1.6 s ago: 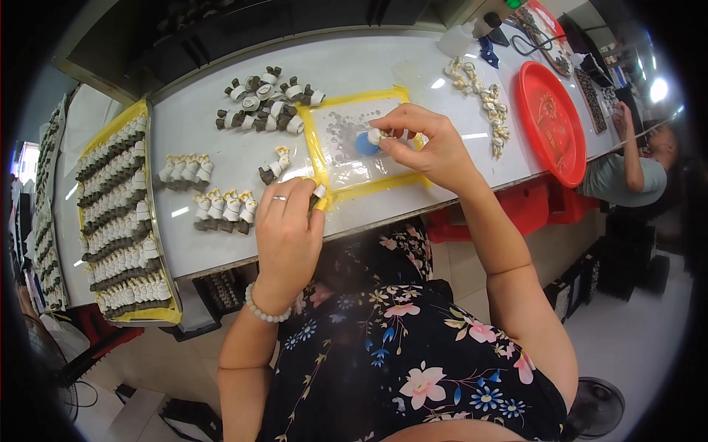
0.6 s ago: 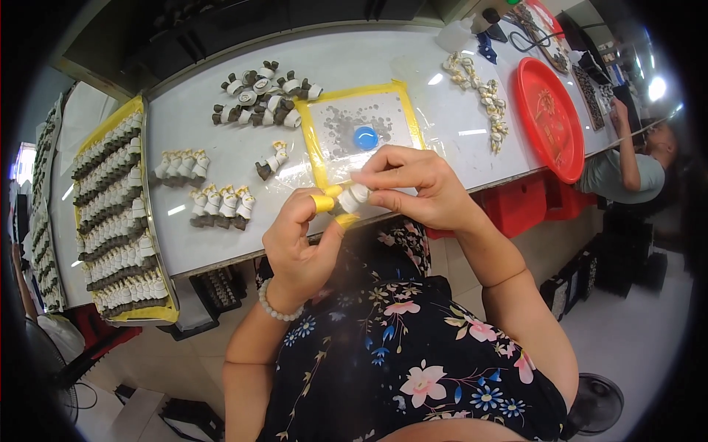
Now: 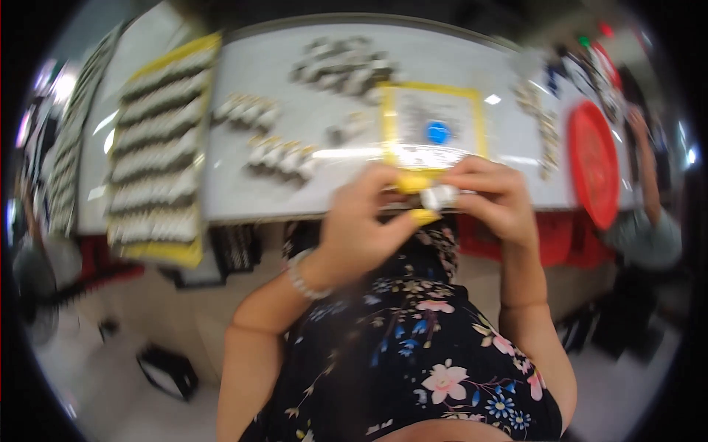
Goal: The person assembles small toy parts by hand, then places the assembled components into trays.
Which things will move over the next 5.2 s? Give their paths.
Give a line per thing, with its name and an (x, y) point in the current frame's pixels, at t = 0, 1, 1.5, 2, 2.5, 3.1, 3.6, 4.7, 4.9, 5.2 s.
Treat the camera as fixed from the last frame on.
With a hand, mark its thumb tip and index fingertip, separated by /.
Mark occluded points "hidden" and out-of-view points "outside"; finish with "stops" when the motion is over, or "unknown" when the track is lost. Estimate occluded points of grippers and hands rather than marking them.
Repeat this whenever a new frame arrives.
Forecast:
white and gold figurine head: (446, 194) (425, 194) (414, 200) (324, 104) hidden hidden hidden hidden hidden hidden
white and dark figurine body: (429, 199) (404, 199) (399, 200) (311, 111) hidden hidden hidden hidden hidden hidden
white paper sheet: hidden hidden hidden hidden (186, 271) (186, 271) (184, 249) (158, 273) (139, 300) (108, 305)
left hand: (426, 215)/(418, 185) (401, 208)/(406, 182) (402, 212)/(403, 186) (313, 126)/(312, 103) (338, 135)/(338, 117) (218, 277)/(219, 275) (209, 204)/(208, 202) (157, 292)/(156, 283) (127, 312)/(123, 300) (73, 317)/(62, 295)
right hand: (458, 201)/(444, 181) (439, 206)/(425, 181) (432, 210)/(424, 188) (472, 176)/(470, 143) (451, 180)/(448, 151) (372, 208)/(350, 197) (422, 195)/(393, 176) (407, 196)/(378, 173) (384, 195)/(355, 177) (322, 238)/(303, 224)

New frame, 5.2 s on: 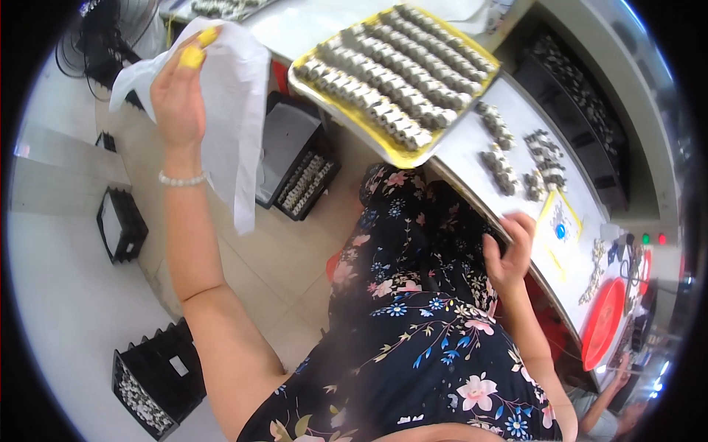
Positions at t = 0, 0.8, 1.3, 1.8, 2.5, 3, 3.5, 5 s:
white paper sheet: (221, 105) (396, 65) (391, 82) (417, 72) stops
bunch of assembled figurines: (494, 125) (494, 125) (494, 125) (498, 134) (484, 125) (491, 130) (495, 128) (468, 50)
left hand: (186, 60)/(200, 34) (450, 52)/(447, 22) (421, 87)/(421, 59) (486, 119)/(491, 115) (466, 109)/(475, 106) (485, 143)/(481, 119) (487, 142)/(487, 118) (475, 67)/(458, 42)
right hand: (485, 235)/(500, 215) (472, 62)/(484, 55) (495, 81)/(499, 62) (546, 175)/(543, 157) (496, 140)/(494, 137) (514, 152)/(518, 136) (559, 256)/(563, 253) unknown

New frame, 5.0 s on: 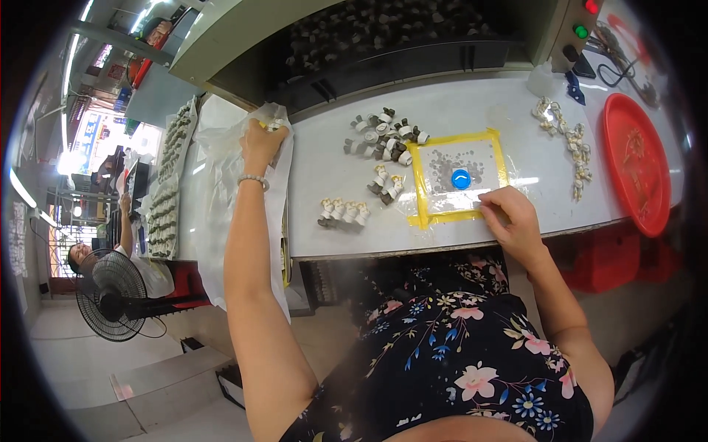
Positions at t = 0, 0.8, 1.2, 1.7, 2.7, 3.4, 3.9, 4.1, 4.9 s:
bunch of assembled figurines: (343, 214) (343, 214) (347, 210) (300, 208) (244, 143) (243, 142) (247, 141) (244, 149) (244, 149)
left hand: (284, 129)/(262, 125) (355, 231)/(320, 209) (361, 224)/(337, 206) (315, 216)/(289, 200) (246, 147)/(238, 146) (248, 143)/(237, 140) (247, 137)/(236, 140) (240, 135)/(228, 140) (386, 149)/(385, 129)

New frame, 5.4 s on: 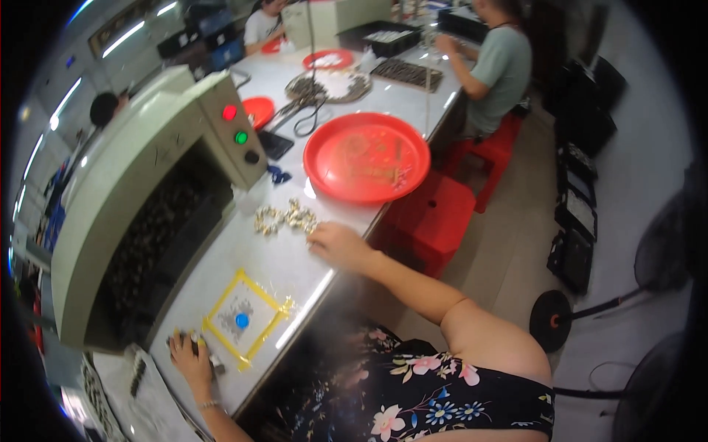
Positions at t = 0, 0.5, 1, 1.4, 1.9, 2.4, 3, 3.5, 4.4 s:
white and gold figurine head: hidden hidden hidden hidden (221, 353) (234, 341) (235, 342) (233, 347) (127, 395)
white and dark figurine body: hidden hidden hidden hidden (230, 363) (239, 349) (240, 350) (237, 355) (130, 401)
white and gold figurine head: hidden hidden (310, 244) (301, 271) (289, 281) (247, 311) (246, 309) (245, 308) (253, 300)
left hand: (199, 344)/(189, 333) (222, 359)/(205, 343) (222, 378)/(204, 372) (234, 366)/(217, 360) (233, 370)/(218, 358) (238, 359)/(228, 347) (241, 359)/(232, 346) (238, 364)/(230, 352) (132, 399)/(125, 398)
right hand: (315, 249)/(313, 241) (304, 254)/(301, 246) (312, 242)/(314, 240) (306, 272)/(298, 264) (295, 288)/(284, 277) (255, 311)/(246, 306) (258, 309)/(250, 308) (252, 310)/(240, 303) (262, 302)/(248, 295)

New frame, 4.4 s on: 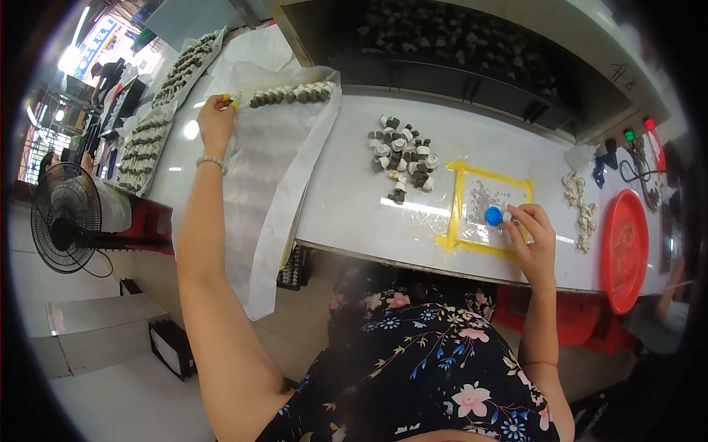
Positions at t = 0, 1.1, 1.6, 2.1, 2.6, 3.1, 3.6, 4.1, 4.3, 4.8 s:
white and gold figurine head: (236, 97) hidden hidden (250, 96) (250, 96) hidden hidden hidden hidden hidden
white and dark figurine body: (227, 103) (249, 104) stops
assembled white and dark figurine: (398, 190) (394, 178) (400, 215) (217, 109) (237, 103) stops
white and gold figurine head: (508, 215) (496, 215) (498, 213) (507, 218) (506, 221) (506, 221) (493, 216) (489, 214) (489, 213) (500, 213)
white and dark figurine body: hidden hidden hidden hidden hidden (381, 162) (372, 172) (405, 234) (427, 232) (468, 229)
left hand: (233, 105)/(226, 97) (388, 200)/(397, 172) (390, 231)/(391, 205) (220, 115)/(214, 108) (236, 104)/(234, 99) (320, 141)/(316, 117) (366, 182)/(369, 163) (401, 243)/(400, 225) (426, 243)/(424, 223) (461, 237)/(463, 218)
right hand: (510, 226)/(512, 208) (501, 224)/(500, 209) (503, 221)/(502, 207) (509, 229)/(512, 211) (508, 230)/(511, 214) (508, 229)/(510, 213) (499, 225)/(499, 211) (495, 222)/(494, 211) (494, 220)/(493, 210) (501, 223)/(501, 208)

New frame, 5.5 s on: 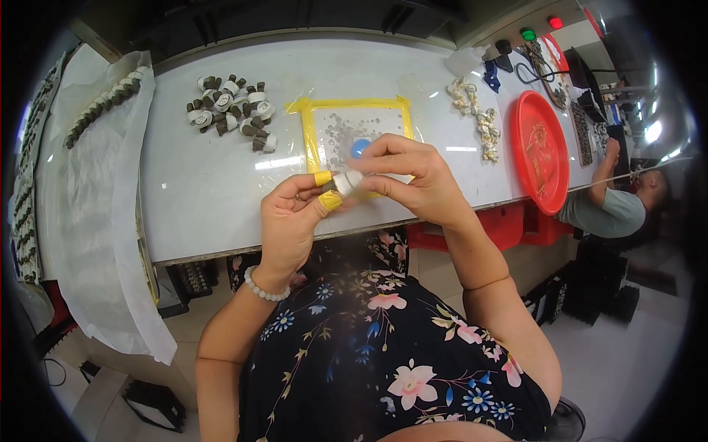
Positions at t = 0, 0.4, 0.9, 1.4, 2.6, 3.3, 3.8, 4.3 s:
white and gold figurine head: (354, 177) (357, 182) (359, 175) (28, 200) (59, 140) (66, 134) stops
white and dark figurine body: (341, 185) (340, 189) (331, 185) (36, 205) (64, 146) (70, 142) stops
pile of white and gold figurine heads: (477, 115) (477, 115) (463, 97) (456, 96) (456, 106) (457, 111) (516, 133) (516, 133)
left hand: (332, 195)/(332, 173) (326, 197)/(324, 180) (311, 198)/(305, 177) (55, 198)/(49, 195) (71, 132)/(72, 126) (64, 138)/(65, 138) (127, 107)/(136, 78) (253, 237)/(253, 201)
right hand: (365, 187)/(353, 164) (366, 193)/(357, 164) (463, 113)/(483, 87) (451, 107)/(454, 86) (455, 119)/(455, 101) (452, 125)/(454, 105) (599, 368)/(594, 385) (599, 388)/(588, 415)

